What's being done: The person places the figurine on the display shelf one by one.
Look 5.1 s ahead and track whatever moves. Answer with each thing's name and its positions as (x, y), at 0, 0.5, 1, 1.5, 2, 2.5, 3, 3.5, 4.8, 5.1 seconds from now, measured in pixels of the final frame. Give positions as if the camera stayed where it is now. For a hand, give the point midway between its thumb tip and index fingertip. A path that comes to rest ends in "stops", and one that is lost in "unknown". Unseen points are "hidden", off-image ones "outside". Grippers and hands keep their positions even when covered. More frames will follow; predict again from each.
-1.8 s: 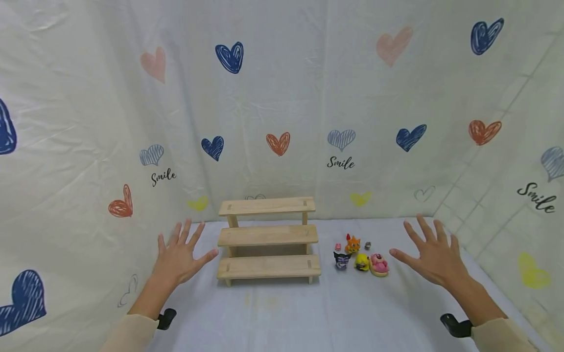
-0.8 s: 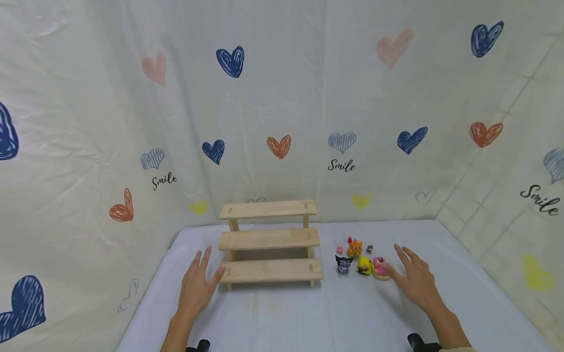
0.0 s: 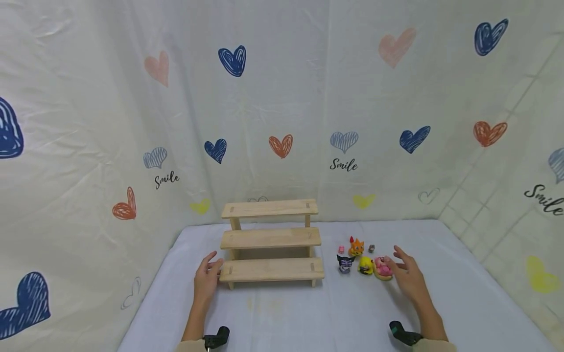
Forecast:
pink bear figurine: (382, 268) (382, 268) (383, 267) (383, 267) (383, 267) (384, 265) (389, 261) (387, 254) (344, 248) (329, 251)
left hand: (225, 257) (232, 260) stops
right hand: (399, 251) (397, 255) (392, 260) (390, 265) (390, 265) (390, 264) (396, 258) (394, 252) (350, 247) (334, 252)

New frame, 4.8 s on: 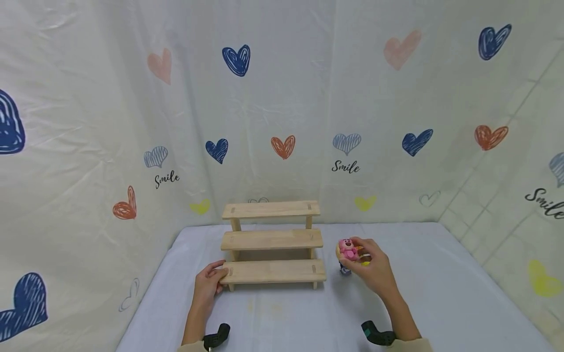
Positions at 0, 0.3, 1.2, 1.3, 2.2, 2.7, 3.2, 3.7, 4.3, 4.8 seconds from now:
pink bear figurine: (348, 250) (333, 253) (288, 257) (285, 255) (262, 242) (253, 237) (248, 234) stops
right hand: (353, 250) (337, 254) (291, 257) (288, 255) (264, 243) (257, 237) (252, 234) (250, 234) (251, 235) (275, 245)

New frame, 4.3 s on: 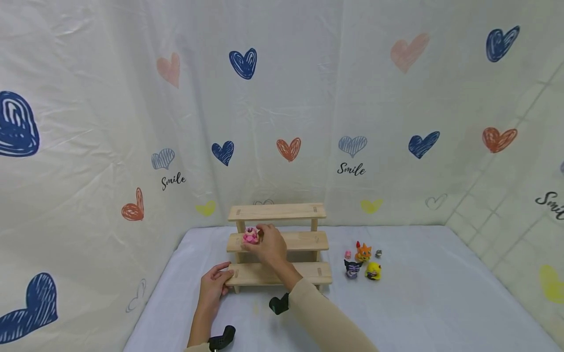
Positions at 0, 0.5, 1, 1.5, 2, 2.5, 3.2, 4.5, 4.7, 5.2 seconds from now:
yellow and black figurine: (374, 272) (374, 272) (374, 272) (374, 272) (374, 272) (374, 272) (373, 271) (375, 268) (374, 265) (369, 258)
right hand: (256, 237) (280, 247) (325, 254) (367, 248) (386, 250) (385, 261) (381, 268) (382, 265) (381, 262) (377, 255)

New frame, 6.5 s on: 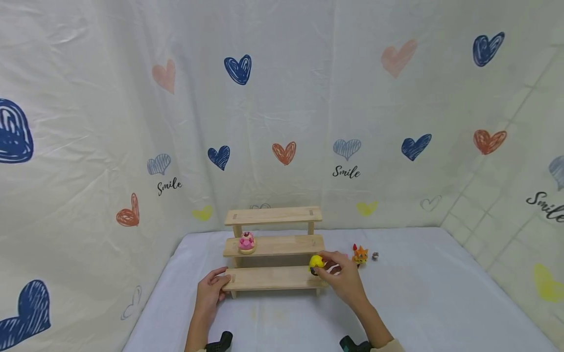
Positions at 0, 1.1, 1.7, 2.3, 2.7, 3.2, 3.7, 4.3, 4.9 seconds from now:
yellow and black figurine: (316, 264) (281, 244) (276, 240) stops
right hand: (324, 262) (287, 242) (282, 237) (281, 235) (280, 235) (283, 236) (298, 245) (336, 257) (365, 255)

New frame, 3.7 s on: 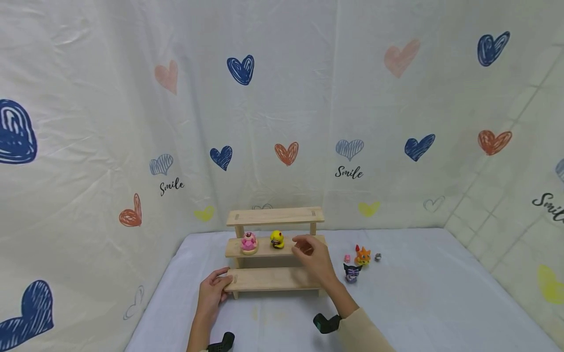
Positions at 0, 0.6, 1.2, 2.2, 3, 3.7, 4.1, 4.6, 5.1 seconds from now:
right hand: (300, 245) (338, 258) (367, 256) (363, 268) (361, 272) (362, 272) (361, 270) (360, 267) (356, 262)

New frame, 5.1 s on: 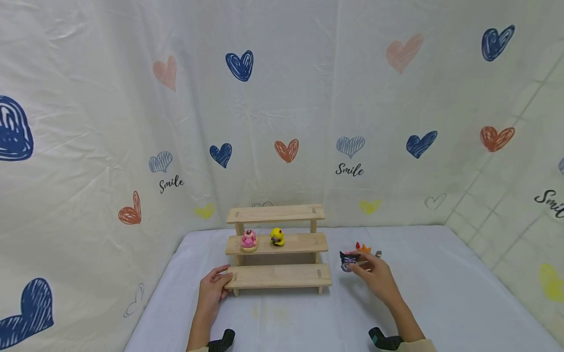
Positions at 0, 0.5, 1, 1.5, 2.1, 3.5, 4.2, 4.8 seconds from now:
black and purple Kuromi figurine: (349, 261) (344, 258) (334, 257) (323, 249) (314, 238) (307, 234) stops
right hand: (356, 260) (352, 257) (343, 256) (331, 247) (322, 235) (315, 232) (315, 231) (331, 239)

